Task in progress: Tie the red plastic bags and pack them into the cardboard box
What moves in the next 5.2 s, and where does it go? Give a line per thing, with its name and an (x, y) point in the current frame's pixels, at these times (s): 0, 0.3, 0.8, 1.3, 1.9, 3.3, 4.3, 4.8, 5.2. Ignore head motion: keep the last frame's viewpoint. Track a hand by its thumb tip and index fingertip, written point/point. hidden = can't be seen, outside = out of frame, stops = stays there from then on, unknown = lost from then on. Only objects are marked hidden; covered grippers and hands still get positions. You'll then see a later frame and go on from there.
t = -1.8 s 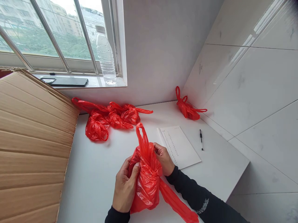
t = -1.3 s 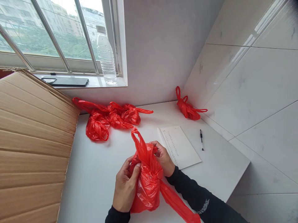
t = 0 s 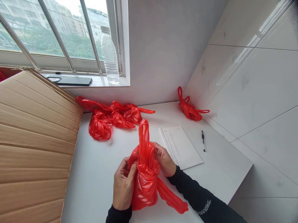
knotted red plastic bag: (145, 175) (138, 169) (140, 170) (148, 157) (143, 161) stops
left hand: (139, 161)/(138, 157) (127, 161)/(123, 153) (129, 161)/(124, 148) (139, 161)/(140, 153) (138, 162)/(137, 155) (140, 163)/(139, 155) stops
right hand: (152, 151)/(145, 145) (150, 161)/(142, 146) (144, 167)/(141, 158) (154, 151)/(150, 149) (148, 156)/(145, 152) (148, 157)/(146, 153) (149, 157)/(145, 152) (149, 156)/(146, 153) (151, 153)/(148, 151)

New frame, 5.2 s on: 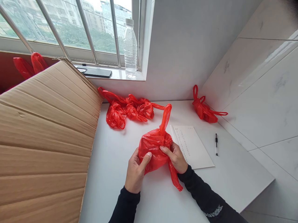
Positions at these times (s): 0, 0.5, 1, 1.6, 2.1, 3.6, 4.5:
knotted red plastic bag: (154, 150) (154, 150) (159, 146) (159, 146) (158, 148) (134, 113) (112, 112)
left hand: (151, 153)/(151, 145) (150, 152)/(151, 147) (155, 165)/(155, 143) (155, 156)/(152, 144) (154, 154)/(150, 145) (137, 156)/(144, 150) (138, 153)/(144, 148)
right hand: (162, 146)/(159, 143) (163, 145)/(159, 142) (167, 140)/(164, 138) (167, 141)/(164, 139) (165, 143)/(161, 141) (129, 105)/(129, 100) (95, 111)/(97, 100)

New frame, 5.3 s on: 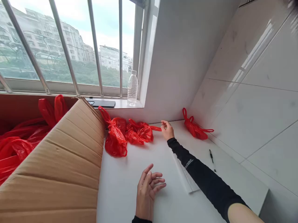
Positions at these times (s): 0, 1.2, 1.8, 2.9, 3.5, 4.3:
knotted red plastic bag: (190, 125) (165, 168) (162, 187) (168, 191) (167, 190) (168, 178)
left hand: (150, 171)/(152, 165) (143, 171)/(149, 163) (156, 173)/(154, 165) (158, 174)/(154, 167) (157, 173)/(154, 167) (161, 174)/(156, 165)
right hand: (163, 127)/(162, 122) (186, 162)/(180, 148) (162, 167)/(156, 165) (166, 168)/(161, 167) (164, 170)/(159, 169) (170, 162)/(167, 162)

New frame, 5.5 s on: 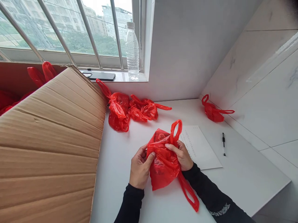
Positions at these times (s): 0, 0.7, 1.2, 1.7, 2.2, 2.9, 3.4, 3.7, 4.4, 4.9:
knotted red plastic bag: (163, 159) (164, 159) (164, 160) (156, 156) (154, 153) (154, 149) (152, 148) (153, 150) stops
left hand: (155, 153)/(153, 144) (156, 152)/(157, 149) (156, 153)/(156, 152) (147, 149)/(147, 142) (152, 153)/(147, 143) (154, 155)/(147, 143) (151, 153)/(143, 142) (153, 155)/(146, 143) (157, 152)/(151, 143) (156, 151)/(152, 145)
right hand: (167, 145)/(166, 144) (167, 145)/(167, 144) (167, 145)/(165, 144) (162, 152)/(159, 141) (162, 149)/(161, 146) (161, 153)/(160, 142) (160, 158)/(157, 148) (162, 161)/(156, 145) (163, 149)/(159, 143) (163, 149)/(160, 143)

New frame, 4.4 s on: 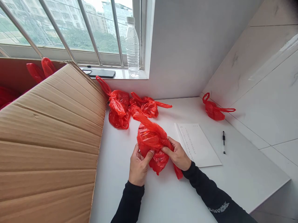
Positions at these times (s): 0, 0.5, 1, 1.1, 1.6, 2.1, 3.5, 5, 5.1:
knotted red plastic bag: (153, 146) (153, 146) (157, 143) (161, 142) (147, 143) stops
left hand: (155, 149)/(150, 140) (155, 148)/(151, 142) (152, 149)/(144, 137) (151, 149)/(144, 137) (144, 145)/(146, 140) (147, 149)/(143, 141) (144, 151)/(139, 141) (148, 152)/(143, 143) (148, 152)/(144, 143)
right hand: (162, 146)/(158, 140) (162, 146)/(159, 141) (166, 143)/(163, 138) (167, 141)/(165, 136) (161, 156)/(153, 148) (161, 146)/(161, 136) (157, 153)/(157, 149) stops

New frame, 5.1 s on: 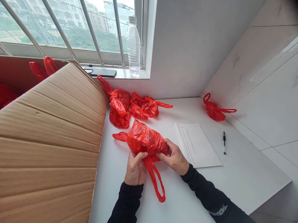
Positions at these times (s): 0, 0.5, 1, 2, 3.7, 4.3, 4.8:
knotted red plastic bag: (146, 141) (149, 142) (142, 140) (165, 142) (148, 147) stops
left hand: (148, 152)/(144, 143) (149, 153)/(145, 143) (142, 151)/(137, 139) (149, 146)/(155, 141) (130, 145)/(136, 136) stops
right hand: (157, 154)/(157, 148) (158, 153)/(157, 147) (164, 150)/(163, 135) (175, 141)/(172, 135) unknown

